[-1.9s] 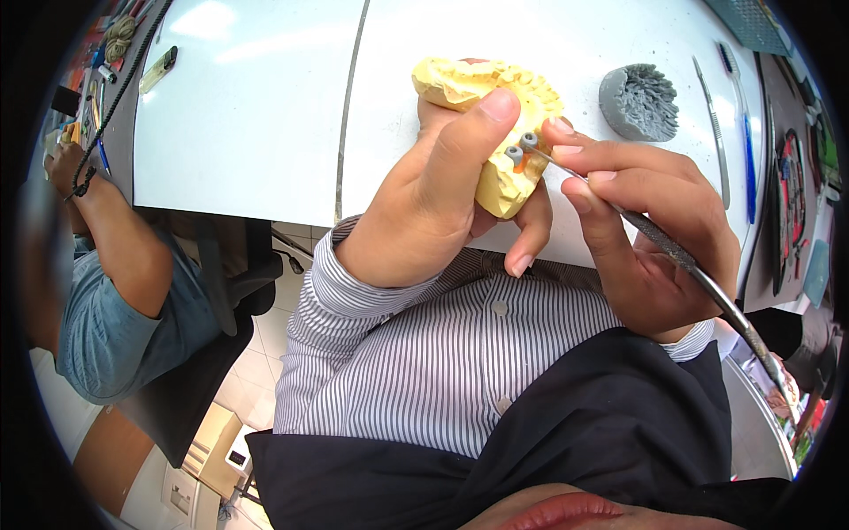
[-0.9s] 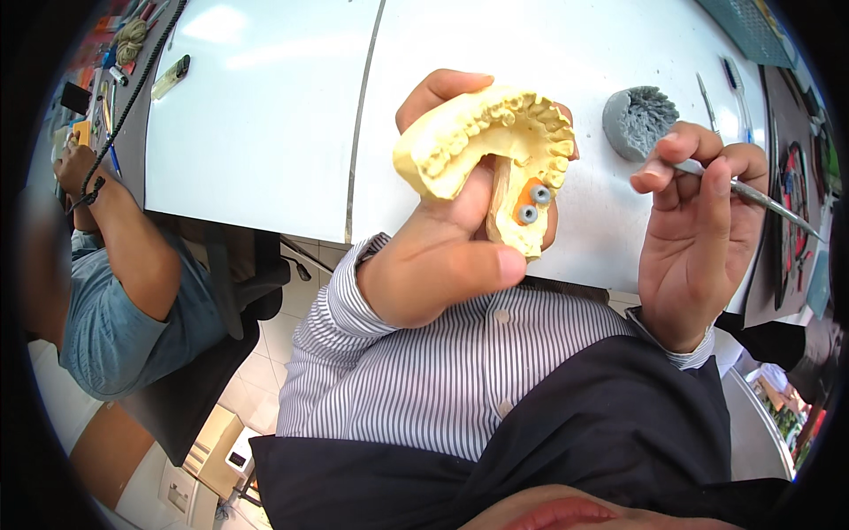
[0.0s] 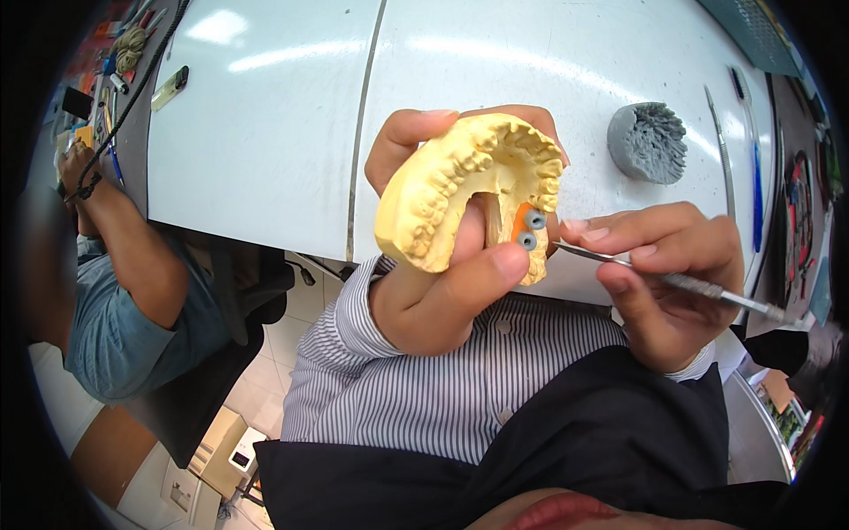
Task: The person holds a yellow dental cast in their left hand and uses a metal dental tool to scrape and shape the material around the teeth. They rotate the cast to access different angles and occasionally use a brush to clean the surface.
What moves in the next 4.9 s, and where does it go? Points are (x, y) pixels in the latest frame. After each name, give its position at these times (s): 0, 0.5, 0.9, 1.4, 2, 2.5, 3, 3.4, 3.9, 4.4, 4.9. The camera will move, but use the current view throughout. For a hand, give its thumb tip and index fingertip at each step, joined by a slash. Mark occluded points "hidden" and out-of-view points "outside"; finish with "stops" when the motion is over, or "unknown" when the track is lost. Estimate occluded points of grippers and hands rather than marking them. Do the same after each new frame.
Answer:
yellow dental cast: (480, 185) (518, 188) (519, 189) (525, 204) (528, 211) (544, 186) (377, 119) (383, 102) (385, 116) (365, 142) (392, 144)
metal dental carving tool: (679, 281) (670, 326) (671, 317) (672, 335) (677, 323) (725, 318) (605, 231) (593, 185) (604, 231) (569, 278) (599, 282)
left hand: (511, 253)/(449, 88) (490, 183)/(583, 208) (483, 177)/(579, 223) (502, 177)/(562, 255) (513, 182)/(564, 271) (521, 150)/(596, 255) (358, 95)/(429, 138) (365, 92)/(426, 122) (366, 103)/(432, 135) (345, 127)/(415, 161) (368, 131)/(449, 165)
right hand: (605, 273)/(646, 253) (583, 277)/(622, 271) (589, 278)/(631, 265) (575, 280)/(603, 285) (580, 261)/(604, 271) (604, 244)/(642, 256) (447, 169)/(435, 157) (463, 139)/(443, 123) (475, 162)/(458, 152) (454, 197)/(419, 195) (481, 197)/(458, 203)

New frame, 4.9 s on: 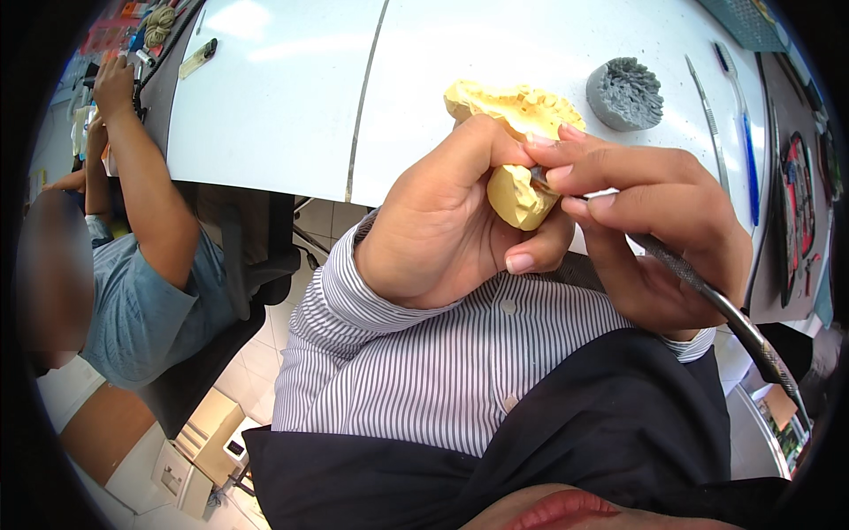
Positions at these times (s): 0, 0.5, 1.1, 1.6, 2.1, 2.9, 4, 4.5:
yellow dental cast: (525, 143) (520, 192) (538, 138) (551, 144) (598, 148) (593, 110) (594, 142) (597, 169)
metal dental carving tool: (683, 269) (687, 303) (692, 243) (698, 242) (705, 227) (713, 207) (721, 227) (737, 267)
left hand: (495, 127)/(580, 172) (492, 159)/(576, 240) (512, 118)/(586, 162) (517, 127)/(591, 179) (586, 126)/(641, 178) (578, 105)/(635, 126) (583, 129)/(639, 159) (586, 144)/(650, 196)
right hand: (590, 201)/(603, 202) (575, 254)/(602, 252) (589, 193)/(615, 190) (608, 190)/(634, 187) (725, 115)/(717, 114) (626, 207)/(670, 173) (643, 208)/(674, 193) (675, 236)/(696, 225)

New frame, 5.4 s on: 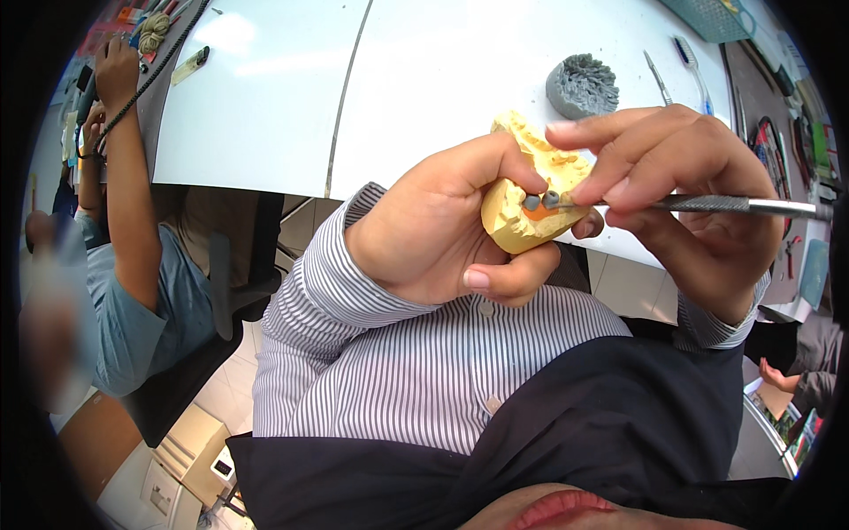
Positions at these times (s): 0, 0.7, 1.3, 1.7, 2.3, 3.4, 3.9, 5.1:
yellow dental cast: (536, 188) (494, 189) (504, 208) (520, 224) hidden (489, 201) (453, 254) (510, 247)
metal dental carving tool: (716, 204) (657, 214) (661, 212) (665, 222) (676, 225) (731, 85) (605, 73) (527, 123)
blue and clear toothbrush: (707, 103) (707, 103) (707, 103) (707, 103) (707, 103) (707, 103) (707, 103) (717, 172)
left hand: (521, 144)/(590, 227) (493, 151)/(527, 225) (507, 188)/(532, 242) (514, 167)/(567, 255) unknown
right hand: (607, 212)/(623, 194) (554, 207)/(549, 199) (560, 222)/(560, 217) (574, 240)/(578, 235) (571, 241)/(575, 240) (696, 70)/(671, 77) (578, 173)/(587, 50) (725, 233)/(752, 207)

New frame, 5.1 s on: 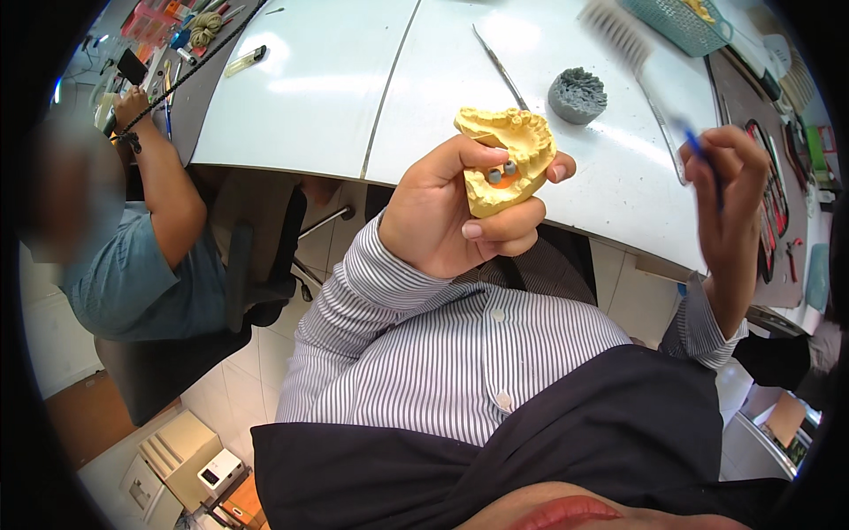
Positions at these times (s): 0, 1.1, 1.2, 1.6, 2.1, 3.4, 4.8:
yellow dental cast: (507, 159) (478, 126) (476, 125) (469, 122) (463, 121) (461, 135) (459, 151)
blue and clear toothbrush: (667, 106) (553, 158) (576, 158) (595, 147) (568, 157) (568, 155) (612, 104)
left hand: (496, 143)/(551, 146) (457, 89)/(518, 128) (456, 91)/(515, 129) (435, 81)/(514, 116) (400, 77)/(509, 128) (512, 150)/(473, 89) (533, 158)/(430, 120)
right hand: (692, 159)/(704, 126) (629, 173)/(605, 137) (638, 176)/(615, 134) (652, 168)/(632, 120) (632, 180)/(612, 132) (640, 156)/(629, 123) (674, 118)/(658, 87)

